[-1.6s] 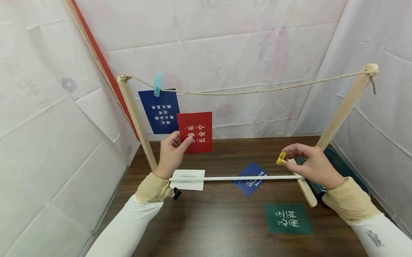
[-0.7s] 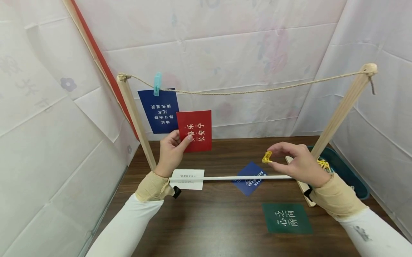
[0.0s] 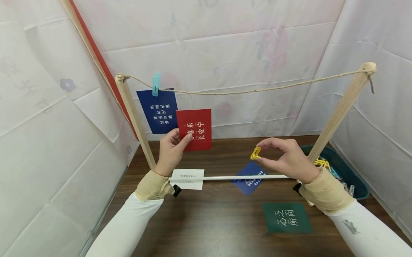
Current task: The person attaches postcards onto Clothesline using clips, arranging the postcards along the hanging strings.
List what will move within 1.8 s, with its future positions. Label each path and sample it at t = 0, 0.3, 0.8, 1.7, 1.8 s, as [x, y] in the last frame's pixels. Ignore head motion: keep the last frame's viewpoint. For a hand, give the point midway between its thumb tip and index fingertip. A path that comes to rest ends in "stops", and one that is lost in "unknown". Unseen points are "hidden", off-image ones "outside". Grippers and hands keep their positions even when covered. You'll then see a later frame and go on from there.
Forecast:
yellow clothespin: [256, 153] [252, 152] [248, 149] [241, 143] hidden
right hand: [253, 156] [250, 154] [245, 151] [239, 145] unknown

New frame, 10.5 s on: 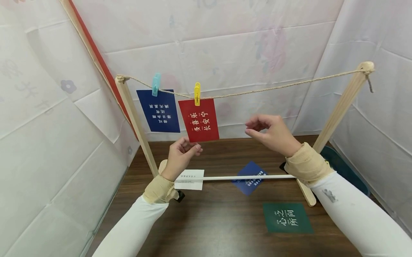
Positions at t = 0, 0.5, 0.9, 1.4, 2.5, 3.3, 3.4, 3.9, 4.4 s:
left hand: [193, 145] [192, 150] [193, 154] [194, 161] [195, 171] [193, 178] [193, 179] [195, 186] [193, 191]
right hand: [241, 130] [246, 135] [250, 139] [253, 144] [262, 152] [269, 157] [270, 158] [275, 159] [278, 162]

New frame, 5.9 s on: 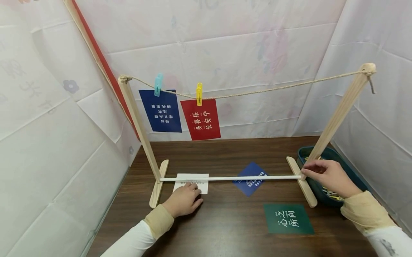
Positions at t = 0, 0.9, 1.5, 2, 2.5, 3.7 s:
white postcard: [191, 183] [203, 191] [209, 196] [212, 201] stops
left hand: [196, 198] [206, 207] [213, 213] [216, 219] [212, 206] [210, 202]
right hand: [298, 170] [317, 170] [321, 168] stops

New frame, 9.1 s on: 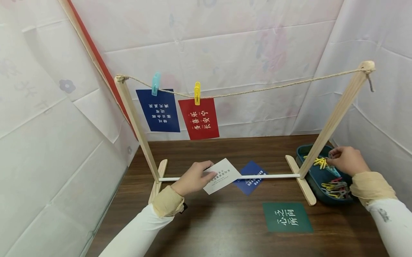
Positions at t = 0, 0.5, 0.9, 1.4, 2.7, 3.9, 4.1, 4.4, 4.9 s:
white postcard: [220, 176] [223, 170] [226, 165] [228, 160] [230, 149] [232, 141] [232, 140] [232, 137] [233, 133]
clear clothespin: [329, 156] [329, 154] [331, 153] [333, 152] [333, 149] [314, 144] [310, 144] [305, 141] [299, 139]
left hand: [211, 174] [214, 169] [215, 164] [218, 159] [219, 146] [220, 140] [220, 138] [221, 136] [222, 132]
right hand: [326, 159] [326, 157] [327, 155] [329, 154] [330, 148] [312, 147] [307, 146] [303, 143] [299, 140]

